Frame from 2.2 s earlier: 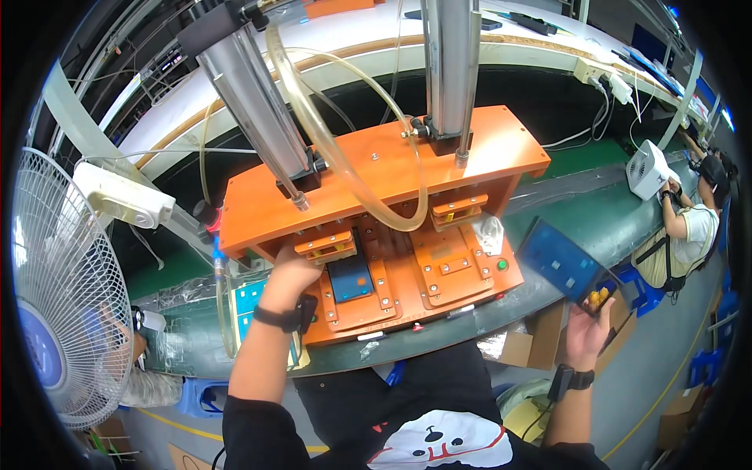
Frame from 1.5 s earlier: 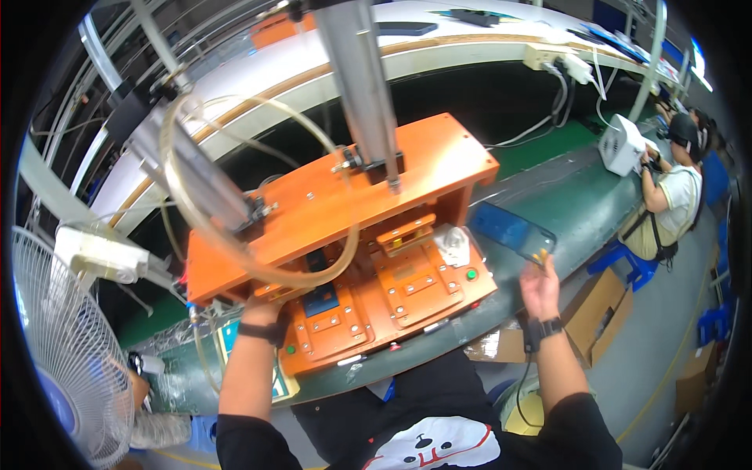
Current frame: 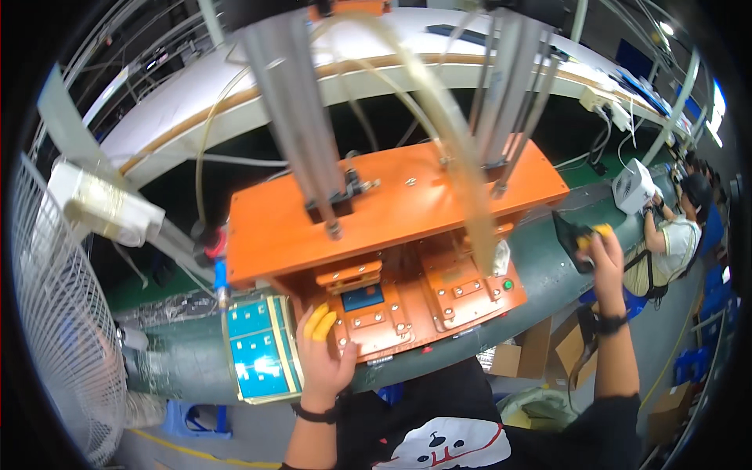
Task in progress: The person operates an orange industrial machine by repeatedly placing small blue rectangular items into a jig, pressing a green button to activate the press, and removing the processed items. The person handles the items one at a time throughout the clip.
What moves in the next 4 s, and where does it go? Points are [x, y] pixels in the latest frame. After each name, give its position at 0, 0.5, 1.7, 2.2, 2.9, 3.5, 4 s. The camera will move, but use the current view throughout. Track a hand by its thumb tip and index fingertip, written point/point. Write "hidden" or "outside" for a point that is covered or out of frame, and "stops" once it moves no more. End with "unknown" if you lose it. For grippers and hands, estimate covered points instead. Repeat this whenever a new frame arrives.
black plastic frame: [573, 240] [394, 331] [367, 318] [367, 318] [367, 318] [367, 318] [365, 309]
blue rectangular film: [261, 378] [261, 378] [261, 378] [261, 378] [272, 381] [189, 390] [355, 422]
left hand: [353, 342]/[332, 317] [348, 336]/[330, 312] [338, 368]/[322, 344] [291, 387]/[271, 371] [302, 390]/[285, 381] [174, 396]/[178, 394] [326, 401]/[329, 396]
right hand: [591, 236]/[584, 232] [441, 400]/[441, 398] [383, 418]/[372, 403] [332, 411]/[323, 390] [327, 406]/[311, 377] [326, 414]/[307, 396] [393, 343]/[383, 335]

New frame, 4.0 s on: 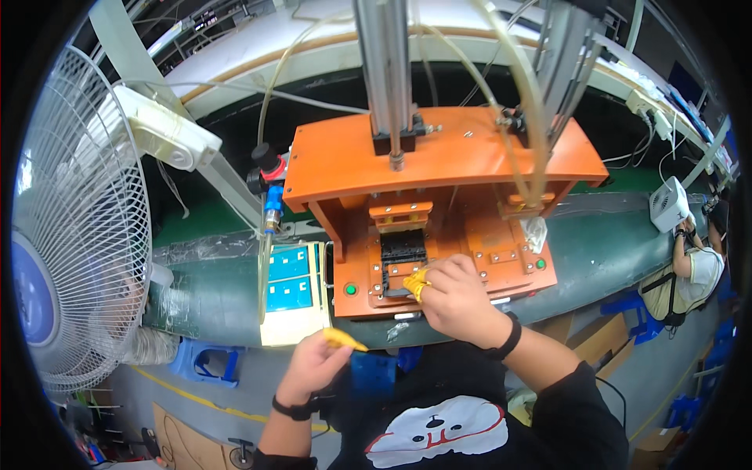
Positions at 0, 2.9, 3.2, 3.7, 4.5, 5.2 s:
black plastic frame: hidden hidden hidden [569, 312] [400, 250] [398, 259]
blue rectangular film: [372, 372] [404, 246] [404, 246] [404, 246] hidden hidden
left hand: [347, 349]/[351, 344] [372, 307]/[358, 273] [382, 297]/[372, 268] [390, 294]/[371, 269] [377, 290]/[367, 261] [377, 292]/[369, 264]
right hand: [425, 297]/[418, 286] [560, 187]/[561, 182] [579, 198]/[581, 193] [594, 335]/[589, 323] [421, 304]/[418, 299] [416, 299]/[409, 272]

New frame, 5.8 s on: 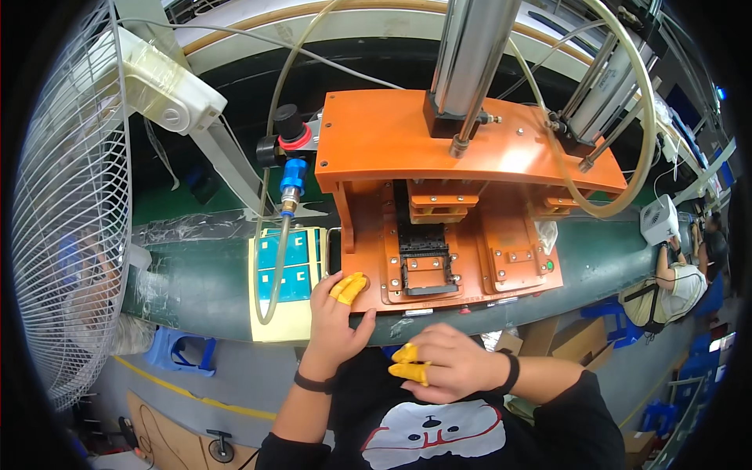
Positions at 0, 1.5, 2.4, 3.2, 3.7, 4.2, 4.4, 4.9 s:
black plastic frame: [425, 255] [425, 255] [469, 264] [559, 219] hidden hidden hidden hidden
blue rectangular film: [283, 282] [216, 275] [412, 308] [392, 236] [397, 236] [420, 237] stops
left hand: [370, 311]/[363, 283] [185, 264]/[180, 261] [378, 280]/[382, 262] [371, 193]/[372, 178] [378, 197]/[376, 184] [377, 270]/[374, 245] [383, 294]/[373, 262] [400, 295]/[394, 263]
right hand: [405, 388]/[407, 371] [343, 361]/[342, 348] [504, 291]/[515, 270] [576, 241]/[569, 239] [548, 221]/[543, 226] [549, 290]/[554, 273] [552, 269]/[554, 254] [559, 268]/[550, 255]

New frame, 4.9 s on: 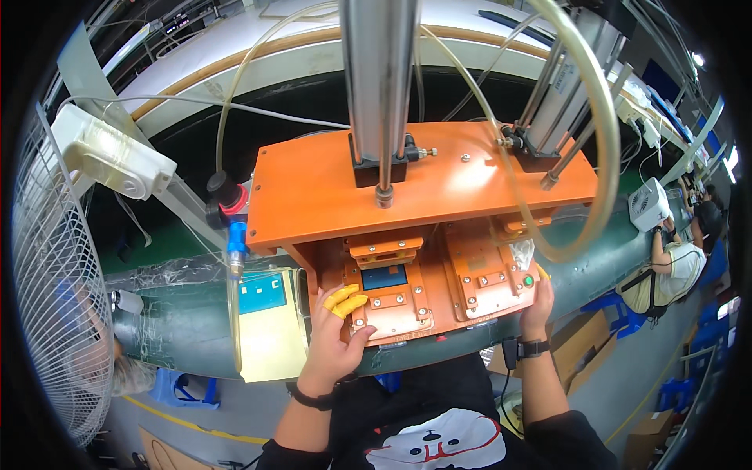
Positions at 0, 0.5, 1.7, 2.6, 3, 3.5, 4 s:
left hand: [372, 329]/[362, 300] [375, 333]/[360, 311] [386, 325]/[369, 293] [383, 318]/[366, 290] [382, 321]/[365, 292] [370, 326]/[356, 295] [368, 326]/[353, 295]
right hand: [544, 278]/[533, 265] [550, 280]/[538, 264] [571, 399]/[609, 355] outside/[543, 440] [511, 465]/[530, 428] [557, 294]/[569, 282] [555, 285]/[559, 272]

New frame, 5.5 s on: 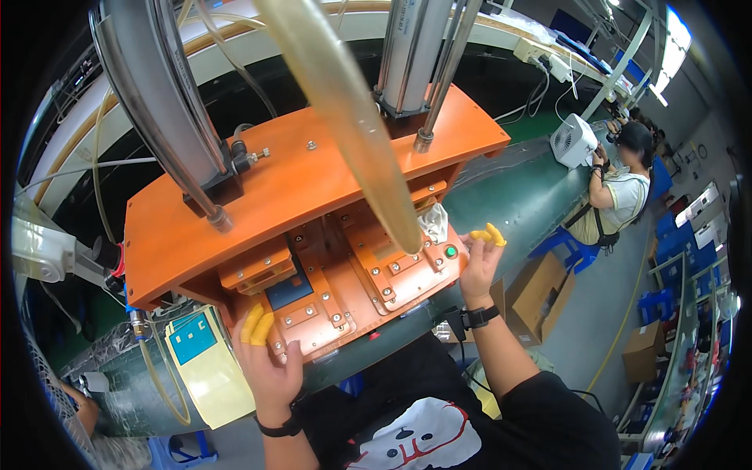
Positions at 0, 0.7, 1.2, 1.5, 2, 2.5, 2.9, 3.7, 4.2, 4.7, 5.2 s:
left hand: [293, 344]/[269, 319] [290, 341]/[267, 317] [289, 341]/[267, 317] [288, 339]/[267, 316] [286, 342]/[266, 316] [287, 334]/[269, 312] [284, 325]/[268, 305] [286, 330]/[268, 311] [288, 334]/[270, 312] [295, 345]/[267, 321] [300, 345]/[271, 316]
right hand: [477, 241]/[485, 224] [470, 241]/[474, 227] [465, 240]/[469, 225] [463, 240]/[468, 223] [467, 241]/[468, 226] [463, 235]/[461, 222] [460, 229]/[456, 218] [466, 229]/[464, 217] [468, 235]/[466, 223] [471, 239]/[469, 229] [468, 269]/[474, 255]

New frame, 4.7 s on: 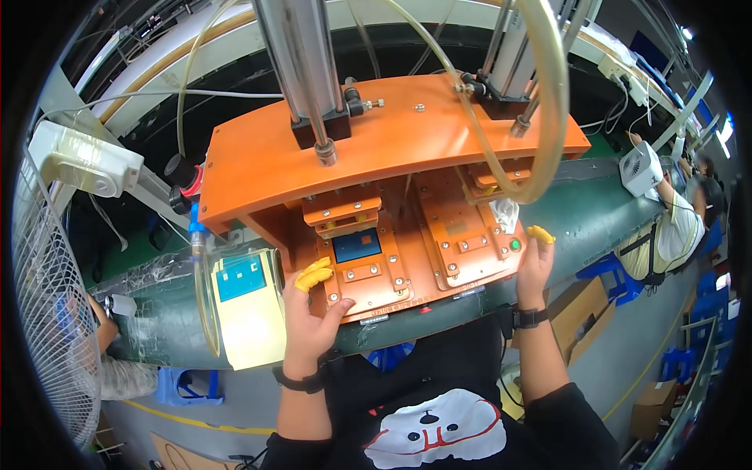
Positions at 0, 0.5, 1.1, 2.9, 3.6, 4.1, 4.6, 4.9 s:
left hand: [346, 301]/[325, 272] [351, 303]/[330, 268] [349, 307]/[328, 281] [370, 316]/[339, 268] stops
right hand: [533, 239]/[532, 228] [522, 269]/[531, 256] [521, 263]/[529, 252] stops

